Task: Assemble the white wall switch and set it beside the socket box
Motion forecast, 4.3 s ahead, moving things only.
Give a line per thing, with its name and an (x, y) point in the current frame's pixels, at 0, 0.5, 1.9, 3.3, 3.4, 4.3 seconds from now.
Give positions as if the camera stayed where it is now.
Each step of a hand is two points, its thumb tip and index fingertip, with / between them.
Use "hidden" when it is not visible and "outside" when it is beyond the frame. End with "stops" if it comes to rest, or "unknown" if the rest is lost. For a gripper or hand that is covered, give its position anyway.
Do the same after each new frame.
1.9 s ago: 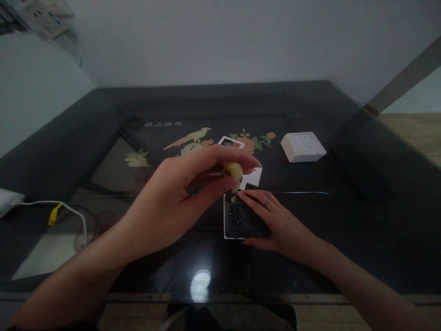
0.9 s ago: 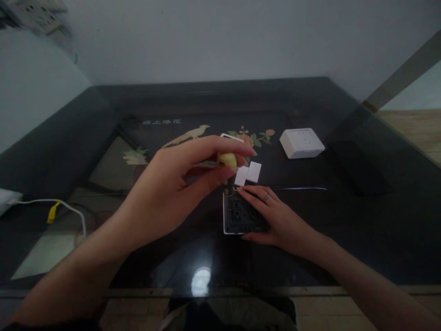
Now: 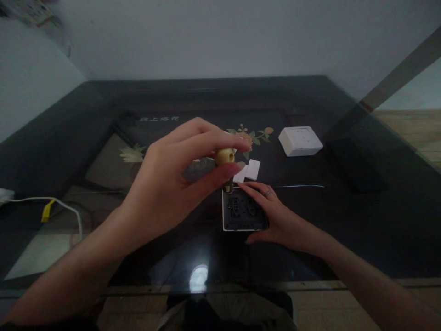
left hand: (238, 162)/(250, 151) (244, 168)/(255, 157) (241, 176)/(256, 165) (238, 165)/(253, 145) (238, 167)/(254, 145) (238, 176)/(260, 153)
right hand: (245, 240)/(236, 184) (233, 230)/(228, 190) (237, 252)/(227, 188) (253, 225)/(243, 186) (254, 224)/(243, 186) (253, 230)/(242, 185)

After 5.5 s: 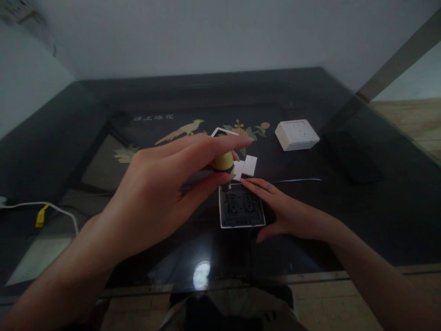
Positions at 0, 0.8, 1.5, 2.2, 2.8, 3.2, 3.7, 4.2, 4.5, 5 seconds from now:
yellow and black screwdriver: (224, 166) (211, 146) (214, 149) (220, 163) stops
left hand: (224, 173)/(256, 148) (221, 156)/(227, 126) (206, 154)/(207, 146) (233, 220)/(234, 180) (229, 227)/(234, 187) (230, 227)/(234, 187) (231, 227)/(234, 187) (228, 217)/(230, 183) (232, 228)/(234, 187) (230, 224)/(233, 186)
right hand: (255, 240)/(239, 181) (246, 239)/(235, 180) (247, 232)/(241, 176) (255, 230)/(245, 184) (253, 225)/(244, 184) (252, 224)/(244, 185) (252, 224)/(244, 186) (258, 213)/(249, 177) (254, 226)/(245, 183) (254, 225)/(244, 185)

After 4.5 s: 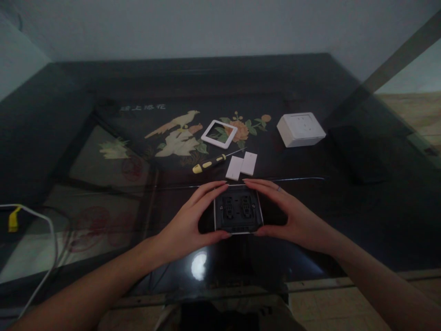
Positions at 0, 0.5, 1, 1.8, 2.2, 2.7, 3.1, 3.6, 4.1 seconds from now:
white rocker button: (249, 163) (249, 163) (249, 163) (253, 198) (250, 207) stops
left hand: (228, 233)/(232, 188) (227, 229)/(230, 187) (228, 230)/(230, 188) (218, 209)/(228, 190) (218, 210)/(228, 189) (218, 210)/(227, 189) (219, 211)/(227, 190) (220, 213)/(227, 189) (227, 240)/(227, 183)
right hand: (253, 232)/(244, 185) (252, 230)/(243, 186) (256, 177)/(251, 153) (262, 213)/(248, 190) (258, 226)/(243, 202) (257, 224)/(239, 207) (255, 225)/(241, 208) (255, 227)/(241, 208) (254, 225)/(245, 203)

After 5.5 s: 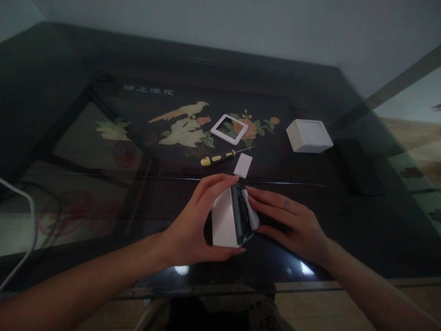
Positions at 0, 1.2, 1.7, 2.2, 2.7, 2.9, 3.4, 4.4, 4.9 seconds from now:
switch base with black mechanism: (235, 216) (239, 207) (239, 205) (239, 204) (241, 203) (241, 203) (246, 202) (242, 207) (243, 205)
white rocker button: (251, 211) (248, 202) stops
white rocker button: (243, 165) (243, 165) (243, 165) (243, 165) (243, 165) (243, 165) (243, 165) (236, 175) (233, 200)
left hand: (242, 248)/(242, 179) (229, 226)/(242, 177) (228, 227)/(241, 178) (227, 228)/(240, 178) (225, 229)/(238, 177) (227, 228)/(240, 176) (237, 161)/(245, 155) (232, 192)/(241, 161) (231, 216)/(238, 189)
right hand: (258, 226)/(245, 201) (247, 225)/(241, 198) (248, 225)/(243, 197) (248, 232)/(243, 198) (252, 212)/(241, 184) (250, 212)/(241, 184) (262, 206)/(252, 184) (242, 229)/(240, 189) (241, 227)/(243, 182)

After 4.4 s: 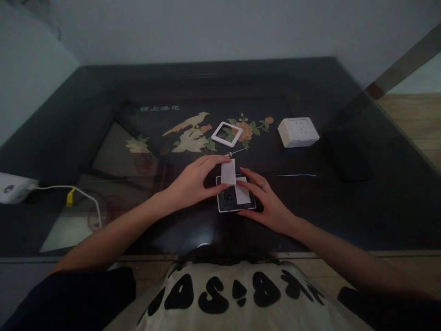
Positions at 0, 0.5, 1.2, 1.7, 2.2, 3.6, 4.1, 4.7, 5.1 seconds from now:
white rocker button: (228, 172) (228, 190) stops
left hand: (227, 184)/(231, 161) (228, 202)/(232, 182) (229, 204)/(232, 184) (227, 201)/(232, 184) (225, 200)/(232, 184) (226, 202)/(233, 180) (218, 181)/(228, 167) (230, 138)/(227, 129) (227, 138)/(224, 121)
right hand: (238, 212)/(234, 182) (237, 211)/(235, 177) (237, 211)/(235, 177) (242, 207)/(231, 187) (242, 207)/(230, 199) (246, 198)/(237, 181) (260, 181)/(253, 162) (233, 127)/(234, 120) (232, 131)/(233, 123)

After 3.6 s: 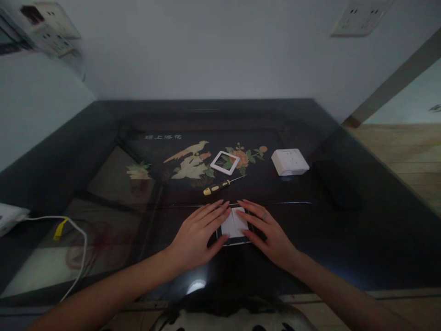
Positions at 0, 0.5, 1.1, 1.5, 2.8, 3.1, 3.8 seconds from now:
white square switch frame: (225, 163) (225, 163) (226, 162) (223, 160) (234, 222) stops
left hand: (225, 235)/(232, 211) (217, 212)/(227, 198) (228, 167)/(225, 158) (225, 166)/(223, 151) (224, 244)/(228, 203) (225, 246)/(228, 204) (224, 248)/(224, 202)
right hand: (245, 230)/(236, 213) (258, 213)/(251, 194) (231, 157)/(232, 150) (230, 160)/(230, 153) (246, 240)/(243, 208) stops

